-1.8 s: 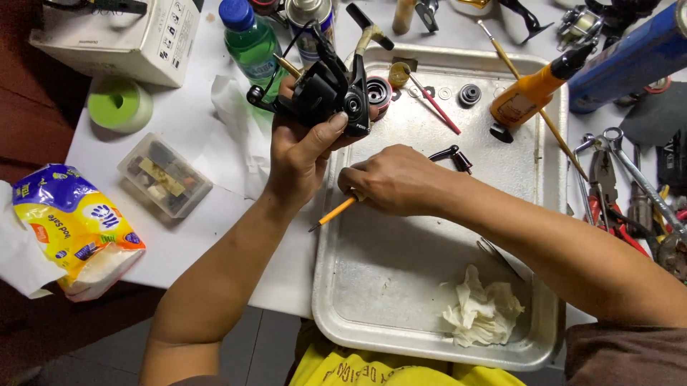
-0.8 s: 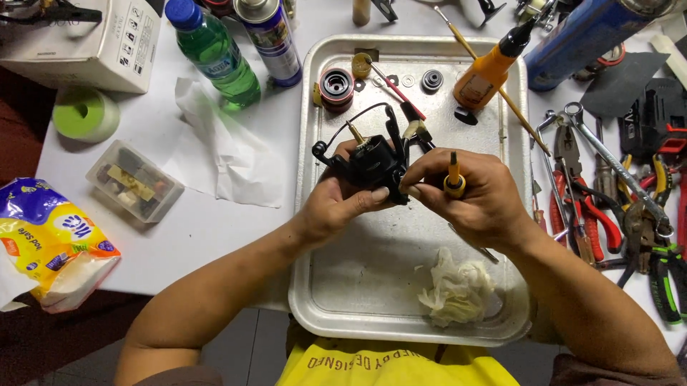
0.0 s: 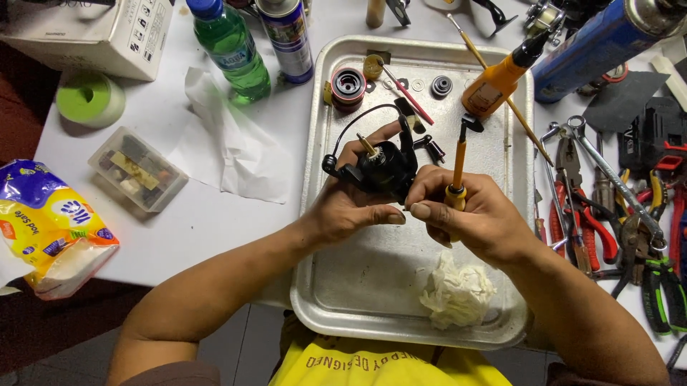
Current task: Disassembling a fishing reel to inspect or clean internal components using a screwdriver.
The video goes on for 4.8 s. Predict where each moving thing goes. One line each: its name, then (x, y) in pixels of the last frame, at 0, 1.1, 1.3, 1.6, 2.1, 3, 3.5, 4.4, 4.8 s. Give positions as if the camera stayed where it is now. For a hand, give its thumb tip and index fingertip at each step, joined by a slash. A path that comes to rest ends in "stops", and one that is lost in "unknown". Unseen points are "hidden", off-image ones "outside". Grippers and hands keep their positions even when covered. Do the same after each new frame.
orange-shafted screwdriver with yellow handle: (456, 191) (455, 203) (454, 201) (452, 213) (444, 218) (441, 220) (423, 236) (432, 229) (423, 233)
left hand: (404, 213)/(391, 142) (401, 216)/(389, 148) (402, 219)/(392, 149) (406, 225)/(395, 151) (400, 205)/(392, 148) (394, 210)/(393, 152) (398, 209)/(398, 150) (398, 206)/(398, 152) (393, 197)/(393, 148)
right hand: (414, 209)/(413, 206) (410, 212)/(406, 205) (409, 214)/(405, 207) (406, 221)/(403, 219) (416, 200)/(417, 196) (418, 194)/(417, 195) (419, 223)/(412, 196) (430, 193)/(410, 192) (421, 200)/(404, 189)

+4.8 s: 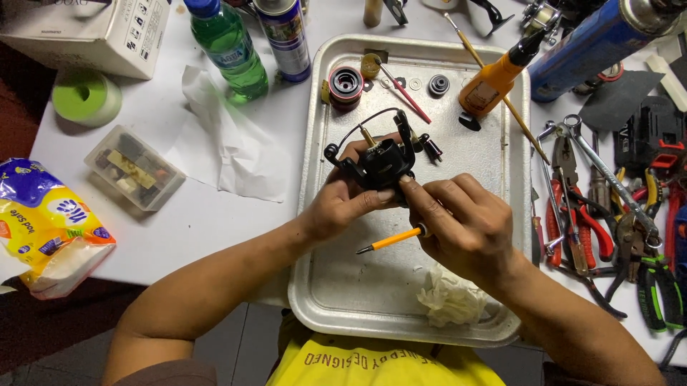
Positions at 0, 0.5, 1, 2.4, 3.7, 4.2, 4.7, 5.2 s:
black spinning fishing reel: (381, 163) (372, 152) (365, 151) (388, 176) stops
orange-shafted screwdriver with yellow handle: (421, 231) (437, 221) (447, 225) (465, 200) stops
left hand: (391, 195)/(391, 145) (386, 177)/(380, 133) (379, 179)/(386, 134) (390, 206)/(394, 159) (398, 209)/(397, 157) (396, 210)/(393, 153) (397, 210)/(393, 153) (399, 208)/(390, 147)
right hand: (419, 197)/(403, 186) (408, 221)/(392, 172) (414, 247)/(393, 164) (466, 204)/(456, 188) (467, 212)/(483, 203) (460, 217)/(469, 194) (463, 220)/(477, 186) (474, 209)/(487, 197)

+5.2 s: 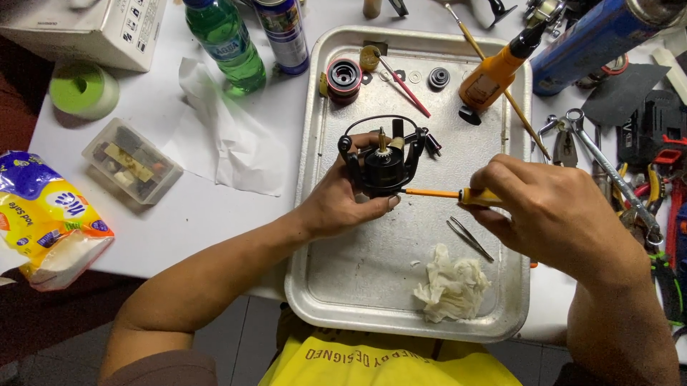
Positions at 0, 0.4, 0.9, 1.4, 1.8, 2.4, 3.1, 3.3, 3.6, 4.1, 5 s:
black spinning fishing reel: (383, 167) (380, 165) (379, 164) (380, 163) (380, 163) (381, 162) (379, 162) (380, 164) (382, 167) (383, 169) (374, 156)
orange-shafted screwdriver with yellow handle: (460, 195) (458, 195) (458, 196) (458, 195) (455, 196) (454, 194) (451, 200) (451, 196) (450, 203) (451, 203) (445, 192)
left hand: (395, 204)/(386, 142) (394, 202)/(380, 140) (391, 203)/(377, 144) (390, 203)/(378, 143) (388, 202)/(377, 144) (388, 199)/(379, 145) (382, 199)/(376, 143) (383, 200)/(377, 142) (383, 203)/(380, 146) (384, 204)/(380, 146) (380, 193)/(371, 139)
right hand: (470, 205)/(483, 193) (460, 215)/(475, 186) (466, 210)/(482, 195) (457, 209)/(472, 193) (455, 215)/(473, 192) (456, 199)/(464, 188) (447, 213)/(468, 203) (442, 205)/(459, 194) (447, 233)/(468, 201) (457, 226)/(473, 197) (452, 212)/(470, 188)

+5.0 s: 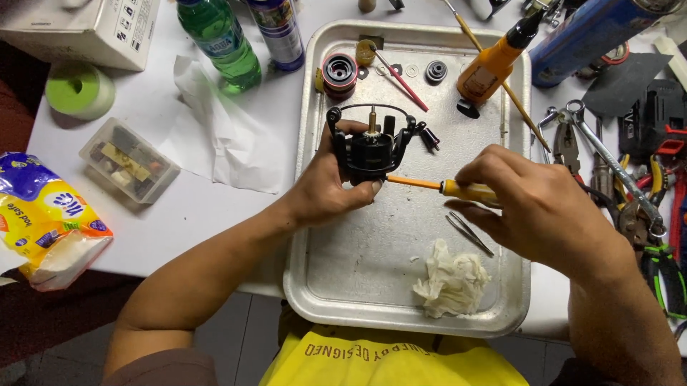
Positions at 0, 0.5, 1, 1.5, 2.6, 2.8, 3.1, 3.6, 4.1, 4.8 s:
right hand: (450, 206)/(467, 182) (454, 210)/(478, 193) (445, 200)/(458, 182) (446, 200)/(460, 183) (428, 223)/(451, 180) (445, 200)/(470, 192) (440, 202)/(452, 185) (432, 215)/(439, 175) (442, 218)/(463, 186) (446, 209)/(440, 168)

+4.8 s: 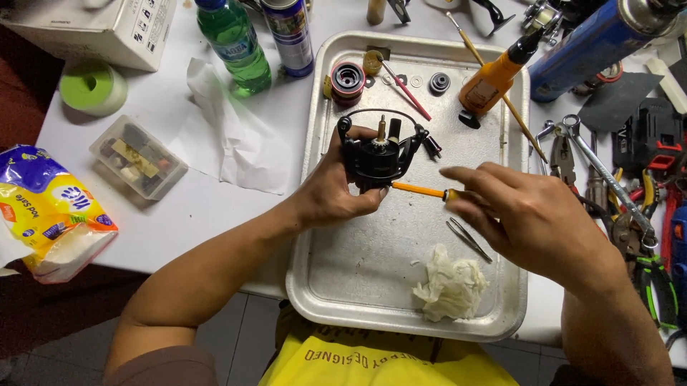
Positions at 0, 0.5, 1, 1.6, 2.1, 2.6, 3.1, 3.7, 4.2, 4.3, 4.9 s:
black spinning fishing reel: (378, 158) (373, 152) (371, 150) (376, 161) (358, 134) (361, 138) (365, 140) (366, 142) (369, 147) (369, 147) (365, 142)
left hand: (383, 196)/(377, 138) (377, 189)/(371, 131) (376, 187)/(371, 130) (380, 197)/(376, 135) (364, 155)/(363, 121) (367, 162)/(368, 123) (368, 165)/(373, 127) (375, 168)/(374, 131) (380, 177)/(370, 131) (379, 177)/(372, 132) (377, 172)/(363, 127)
right hand: (449, 211)/(443, 172) (442, 206)/(459, 180) (441, 204)/(444, 180) (440, 214)/(452, 211) (438, 205)/(448, 190) (438, 203)/(448, 188) (438, 205)/(446, 189) (437, 204)/(445, 185) (436, 210)/(445, 185) (432, 220)/(457, 195) (438, 202)/(455, 198)

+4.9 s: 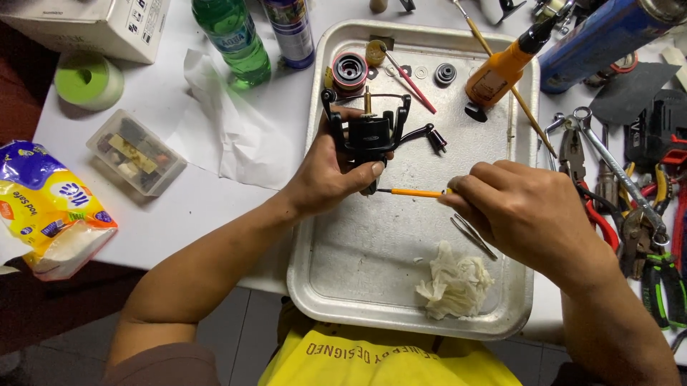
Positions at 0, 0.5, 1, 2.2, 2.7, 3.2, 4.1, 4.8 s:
left hand: (380, 169)/(366, 122) (380, 169)/(367, 121) (380, 171)/(368, 123) (380, 170)/(367, 123) (382, 168)/(379, 129) (382, 161)/(384, 125) stops
right hand: (443, 199)/(460, 195) (440, 202)/(448, 188) (433, 220)/(451, 176) (438, 218)/(450, 177) (447, 209)/(459, 190) (445, 203)/(465, 194) (449, 198)/(464, 195) (439, 206)/(456, 194)

